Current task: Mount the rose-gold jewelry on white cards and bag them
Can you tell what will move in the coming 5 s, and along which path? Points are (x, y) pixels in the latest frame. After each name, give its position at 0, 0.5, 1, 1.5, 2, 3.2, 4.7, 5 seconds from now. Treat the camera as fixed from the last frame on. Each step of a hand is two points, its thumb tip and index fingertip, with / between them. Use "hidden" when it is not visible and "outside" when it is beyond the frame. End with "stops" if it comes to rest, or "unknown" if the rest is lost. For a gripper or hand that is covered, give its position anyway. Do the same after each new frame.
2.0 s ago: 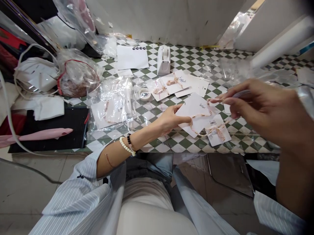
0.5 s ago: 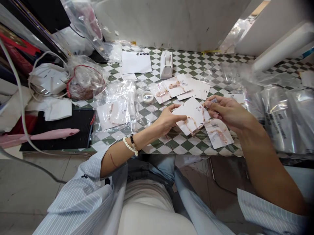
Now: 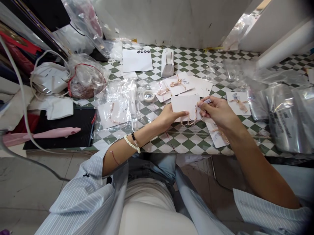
white display card: (186, 108) (184, 101) (189, 106) (188, 106) (191, 110) (179, 130) (181, 108) (178, 106)
rose-gold necklace: (192, 119) (199, 111) (208, 106) (202, 107) (199, 114) (179, 127) (175, 113) (175, 112)
left hand: (190, 110)/(189, 106) (187, 99)/(181, 105) (191, 101)/(184, 107) (192, 99)/(186, 104) (197, 104)/(193, 104) (174, 116)/(176, 109) (172, 107)/(174, 103) (172, 105)/(172, 100)
right hand: (196, 103)/(200, 105) (224, 108)/(225, 112) (258, 87)/(258, 87) (227, 103)/(233, 99) (210, 109)/(213, 111) unknown

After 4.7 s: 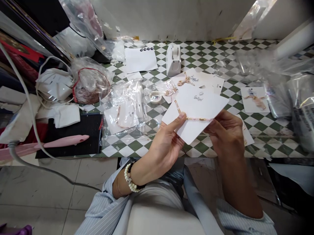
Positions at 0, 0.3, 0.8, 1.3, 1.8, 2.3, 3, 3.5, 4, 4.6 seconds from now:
white display card: (195, 112) (191, 110) (200, 96) (225, 109) (184, 115) (195, 142) (191, 136) (194, 137) (197, 142) (196, 138)
rose-gold necklace: (189, 117) (187, 116) (194, 101) (233, 101) (203, 129) (219, 137) (226, 140) (218, 140) (214, 143) (217, 138)
left hand: (185, 111)/(186, 106) (185, 109)/(183, 102) (185, 106)/(186, 121) (203, 111)/(206, 108) (177, 109)/(179, 109) (200, 153)/(207, 130) (226, 142)/(228, 141) (224, 144)/(226, 131) (209, 141)/(209, 136) (203, 152)/(202, 133)
right hand: (205, 117)/(206, 120) (195, 118)/(195, 118) (199, 124)/(224, 85) (222, 116)/(223, 100) (215, 131)/(213, 127) (243, 137)/(244, 135) (231, 139)/(231, 138) (222, 139)/(221, 140) (221, 141)/(218, 141) (235, 138)/(232, 133)

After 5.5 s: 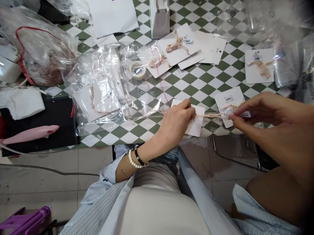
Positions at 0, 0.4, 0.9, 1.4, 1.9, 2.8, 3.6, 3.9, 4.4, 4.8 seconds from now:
rose-gold necklace: (210, 116) (196, 117) (190, 121) (194, 120) (192, 119) (190, 120) stops
left hand: (191, 113)/(191, 120) (191, 114)/(193, 118) (195, 127)/(195, 118) (187, 115)/(195, 116) (188, 116)/(192, 119) (186, 122)/(182, 115) (159, 24)/outside (161, 21)/outside (157, 22)/(171, 13) unknown
right hand: (232, 115)/(238, 111) (201, 116)/(202, 114) (191, 125)/(196, 111) (192, 124)/(193, 107) (194, 121)/(193, 118) (218, 47)/(213, 54) (162, 3)/outside (169, 13)/(173, 1) (163, 32)/(165, 37) (161, 36)/(163, 31)

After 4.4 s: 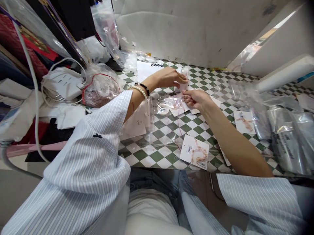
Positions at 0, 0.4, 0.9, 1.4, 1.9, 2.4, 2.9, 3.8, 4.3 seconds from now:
strip of clear tape: (184, 89) (184, 90) (226, 116) (226, 156) (214, 160) (203, 161) (202, 158) hidden hidden
right hand: (182, 91)/(183, 95) (182, 94)/(185, 93) (224, 120)/(222, 123) (228, 156)/(217, 146) (217, 160)/(217, 162) (207, 165)/(213, 155) (204, 162)/(209, 154) (202, 156)/(208, 148) (202, 157)/(209, 147)

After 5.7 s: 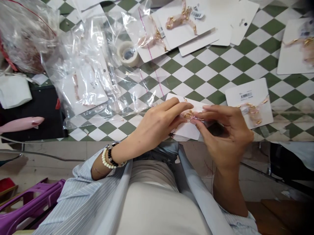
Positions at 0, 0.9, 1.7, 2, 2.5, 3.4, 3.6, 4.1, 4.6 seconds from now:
rose-gold necklace: (189, 116) (193, 118) (194, 122) (193, 121) (191, 120) (189, 121) stops
strip of clear tape: hidden hidden (214, 115) hidden hidden (198, 123) (199, 122) (197, 116) hidden
left hand: (188, 116)/(191, 110) (193, 115)/(193, 121) (192, 117)/(190, 123) (191, 116)/(189, 122) (192, 117)/(188, 122) (193, 117)/(189, 123) stops
right hand: (194, 122)/(204, 108) (195, 120)/(205, 112) (219, 119)/(228, 113) unknown

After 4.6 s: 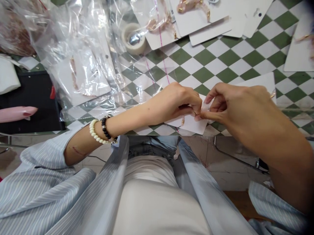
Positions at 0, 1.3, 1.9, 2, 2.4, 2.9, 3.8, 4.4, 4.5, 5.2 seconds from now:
white display card: (189, 113) (193, 112) (193, 112) (192, 113) (189, 112) (190, 113) (209, 109) (195, 98) (195, 100) (240, 84)
rose-gold necklace: (197, 116) (202, 113) (203, 114) (202, 114) (200, 113) (190, 110) (203, 106) (189, 96) (190, 97) (239, 86)
white card with mounted jewelry: (196, 10) (196, 10) (196, 10) (196, 10) (196, 10) (196, 10) (196, 10) (204, 5) (206, 4) (204, 74)
left hand: (200, 110)/(197, 119) (198, 108)/(199, 117) (199, 108)/(200, 117) (199, 109)/(199, 118) (198, 111)/(201, 116) (191, 97)/(201, 91) (254, 185)/outside (217, 35)/outside (198, 37)/outside (199, 58)/(204, 11)
right hand: (202, 113)/(212, 106) (203, 116)/(202, 113) (201, 115)/(205, 101) (201, 115)/(206, 101) (199, 114)/(210, 94) (186, 134)/(208, 104) (214, 137)/(238, 111) (213, 110)/(223, 93) (214, 108)/(224, 92) outside

